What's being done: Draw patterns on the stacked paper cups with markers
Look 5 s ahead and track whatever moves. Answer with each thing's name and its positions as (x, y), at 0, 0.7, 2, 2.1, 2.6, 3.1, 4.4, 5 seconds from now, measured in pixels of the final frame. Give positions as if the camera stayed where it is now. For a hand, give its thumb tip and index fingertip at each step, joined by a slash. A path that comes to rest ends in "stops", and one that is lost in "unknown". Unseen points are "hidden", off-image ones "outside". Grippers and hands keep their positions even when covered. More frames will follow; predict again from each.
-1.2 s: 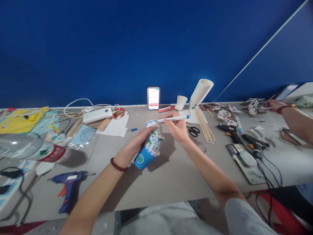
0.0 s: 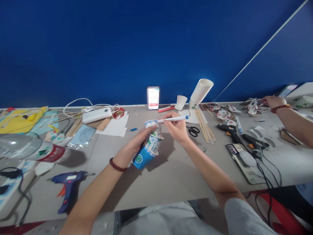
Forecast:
left hand: (157, 125)/(159, 129) (158, 126)/(159, 128) (154, 127)/(159, 129) (155, 127)/(158, 129) (157, 127)/(157, 126) (155, 127)/(158, 127) (156, 126)/(156, 121) (157, 126)/(157, 121)
right hand: (164, 121)/(162, 121) (165, 120)/(163, 121) (168, 114)/(168, 115) (168, 114)/(168, 115) (164, 115)/(165, 115) (160, 121)/(161, 120) (160, 121)/(159, 119) (161, 123)/(161, 122)

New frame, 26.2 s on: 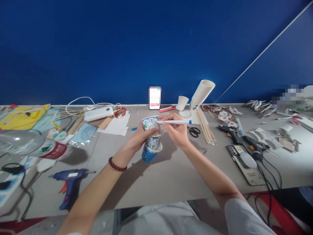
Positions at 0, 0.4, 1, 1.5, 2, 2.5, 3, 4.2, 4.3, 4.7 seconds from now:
white marker with blue end: (175, 122) (175, 122) (175, 121) (175, 122) (176, 121) (175, 122) (177, 121) (177, 120) (179, 120) (181, 119)
left hand: (160, 128)/(154, 119) (160, 128)/(154, 119) (160, 127)/(155, 120) (160, 128)/(154, 120) (160, 127)/(154, 120) (160, 128)/(154, 119) (159, 127)/(155, 120) (159, 127)/(155, 119) (158, 126)/(155, 117) (155, 122)/(155, 119)
right hand: (162, 123)/(163, 122) (163, 123)/(164, 124) (164, 120)/(164, 120) (163, 122)/(164, 123) (165, 119)/(166, 120) (163, 121)/(164, 122) (166, 120)/(167, 121) (166, 120)/(166, 120) (167, 118)/(168, 119) (170, 117)/(170, 117)

